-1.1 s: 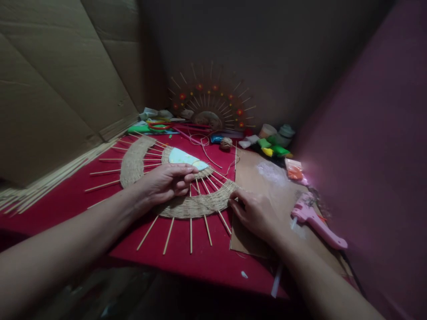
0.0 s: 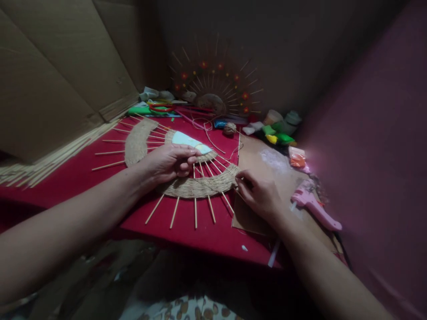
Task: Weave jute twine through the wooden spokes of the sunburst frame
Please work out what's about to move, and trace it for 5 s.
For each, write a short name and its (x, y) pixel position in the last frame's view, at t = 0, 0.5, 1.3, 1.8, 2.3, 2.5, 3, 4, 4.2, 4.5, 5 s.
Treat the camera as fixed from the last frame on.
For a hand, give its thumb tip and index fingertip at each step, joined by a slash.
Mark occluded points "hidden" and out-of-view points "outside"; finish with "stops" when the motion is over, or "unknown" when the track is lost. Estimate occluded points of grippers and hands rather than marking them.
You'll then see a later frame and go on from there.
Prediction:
jute twine strand: (218, 164) (209, 175) (194, 201) (189, 226) (189, 232) (177, 221) (157, 187) (138, 204) (134, 211) (137, 212) (151, 185)
left hand: (200, 155)/(200, 155) (199, 162)/(197, 147) (188, 204)/(191, 188) (185, 236)/(190, 215) (185, 239)/(189, 222) (172, 222)/(175, 203) (152, 186)/(155, 171) (136, 200)/(138, 185) (134, 209)/(136, 192) (134, 212)/(139, 194) (144, 186)/(151, 170)
right hand: (239, 181)/(235, 181) (227, 194)/(222, 194) (208, 198)/(201, 202) (197, 207)/(195, 210) (198, 208)/(196, 211) (200, 203)/(195, 207) (205, 202)/(192, 203) (158, 201)/(158, 202) (157, 200)/(157, 201) (161, 198)/(160, 200) (183, 195)/(184, 204)

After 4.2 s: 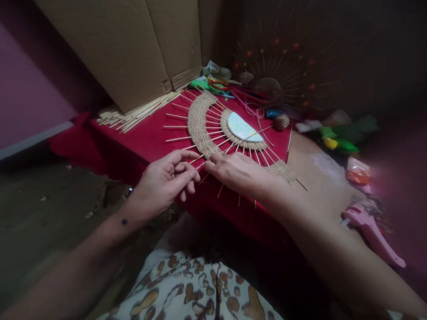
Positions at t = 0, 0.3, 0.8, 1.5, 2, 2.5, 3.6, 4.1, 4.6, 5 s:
jute twine strand: (199, 172) (199, 174) (211, 154) (214, 153) (206, 158) (199, 179) (217, 151) (207, 154) (209, 153) (219, 160)
left hand: (201, 171)/(200, 157) (200, 173)/(200, 160) (206, 154)/(213, 141) (212, 155)/(212, 145) (206, 153)/(204, 137) (194, 176)/(201, 161) (203, 150)/(204, 141) (202, 150)/(199, 142) (208, 151)/(205, 145) (214, 158)/(214, 151)
right hand: (213, 170)/(208, 171) (215, 169)/(212, 171) (236, 173)/(234, 181) (238, 166)/(234, 172) (218, 163)/(213, 166) (215, 165)/(210, 166) (232, 150)/(229, 149) (217, 167)/(213, 157) (218, 174)/(218, 160) (242, 169)/(230, 158)

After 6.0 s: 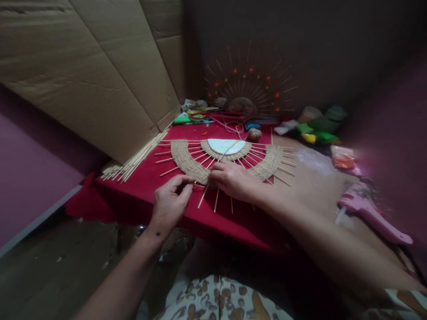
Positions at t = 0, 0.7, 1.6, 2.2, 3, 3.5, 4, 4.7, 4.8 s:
jute twine strand: (200, 184) (189, 183) (181, 200) (185, 181) (188, 177) (181, 178) (175, 182) (170, 189) (171, 184)
left hand: (192, 184)/(194, 181) (185, 186)/(187, 185) (173, 199)/(178, 203) (178, 179)/(183, 180) (179, 178)/(186, 178) (174, 179)/(179, 179) (166, 186)/(170, 185) (163, 191)/(166, 193) (165, 187)/(169, 189)
right hand: (214, 179)/(212, 184) (196, 183)/(193, 184) (193, 181)/(193, 184) (198, 181)/(198, 185) (212, 187)/(206, 189) (191, 175)/(188, 177) (180, 176)/(180, 178) (185, 176)/(183, 178) (186, 178)/(184, 179)

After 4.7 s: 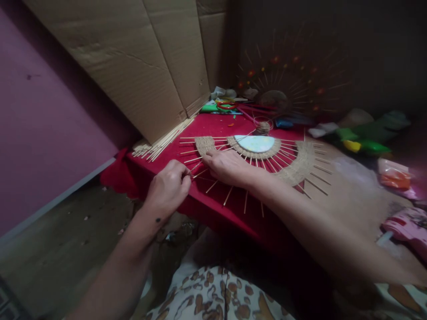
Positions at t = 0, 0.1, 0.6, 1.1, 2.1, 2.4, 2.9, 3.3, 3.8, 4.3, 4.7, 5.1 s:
jute twine strand: (194, 174) (196, 170) (207, 158) (196, 152) (186, 153) (184, 154) (194, 154) (199, 151) (194, 144) (190, 145) (185, 145) (185, 147)
left hand: (187, 176)/(189, 178) (190, 171)/(192, 174) (202, 161)/(204, 163) (188, 152)/(188, 154) (178, 157)/(180, 158) (176, 158)/(178, 160) (189, 158)/(193, 159) (194, 156)/(198, 157) (187, 148)/(190, 148) (184, 148)/(187, 148) (177, 150)/(179, 152) (175, 153)/(176, 153)
right hand: (210, 164)/(207, 166) (211, 166)/(208, 167) (217, 167)/(211, 170) (211, 164)/(203, 163) (195, 152)/(195, 154) (195, 151)/(195, 154) (203, 163)/(199, 164) (207, 165)/(202, 167) (203, 161)/(199, 162) (193, 148)/(192, 151) (195, 149)/(196, 149) (196, 148)/(196, 149)

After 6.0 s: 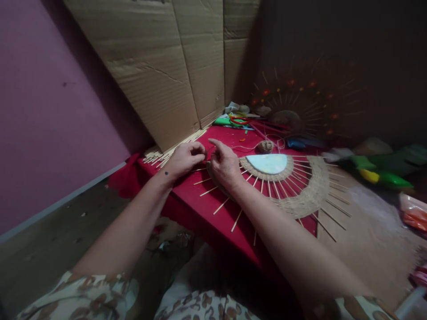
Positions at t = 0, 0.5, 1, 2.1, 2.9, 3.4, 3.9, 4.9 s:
jute twine strand: (208, 156) (206, 160) (205, 160) (194, 164) (208, 162) (208, 165) (210, 178) (209, 199)
left hand: (204, 159)/(206, 159) (199, 169)/(202, 171) (200, 166)/(204, 169) (187, 170)/(187, 174) (206, 172)/(206, 174) (200, 182)/(201, 183) (206, 184)/(210, 186) (203, 196)/(209, 193)
right hand: (215, 155)/(207, 147) (212, 161)/(205, 153) (213, 159)/(203, 158) (203, 161)/(199, 161) (210, 161)/(202, 161) (218, 158)/(207, 156) (224, 185)/(216, 176) (215, 209)/(212, 212)

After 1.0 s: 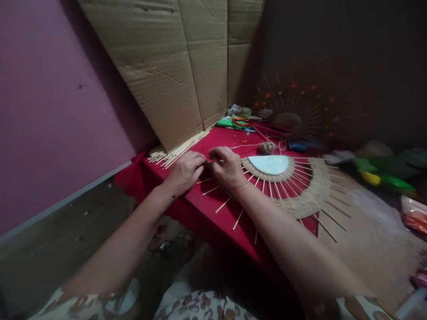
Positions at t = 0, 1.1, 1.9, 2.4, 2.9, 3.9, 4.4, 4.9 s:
jute twine strand: (208, 160) (197, 163) (211, 161) (211, 165) (213, 177) (211, 198) (206, 199) (230, 187)
left hand: (203, 165)/(207, 168) (191, 170)/(191, 173) (209, 171)/(209, 173) (204, 181)/(205, 182) (209, 183)/(213, 185) (206, 195)/(212, 192) (205, 196)/(210, 194) (210, 190)/(207, 193)
right hand: (216, 159)/(207, 158) (206, 161)/(202, 161) (213, 161)/(205, 161) (220, 158)/(210, 157) (227, 184)/(219, 175) (218, 208)/(215, 210) (206, 212)/(202, 215) (207, 213)/(203, 216)

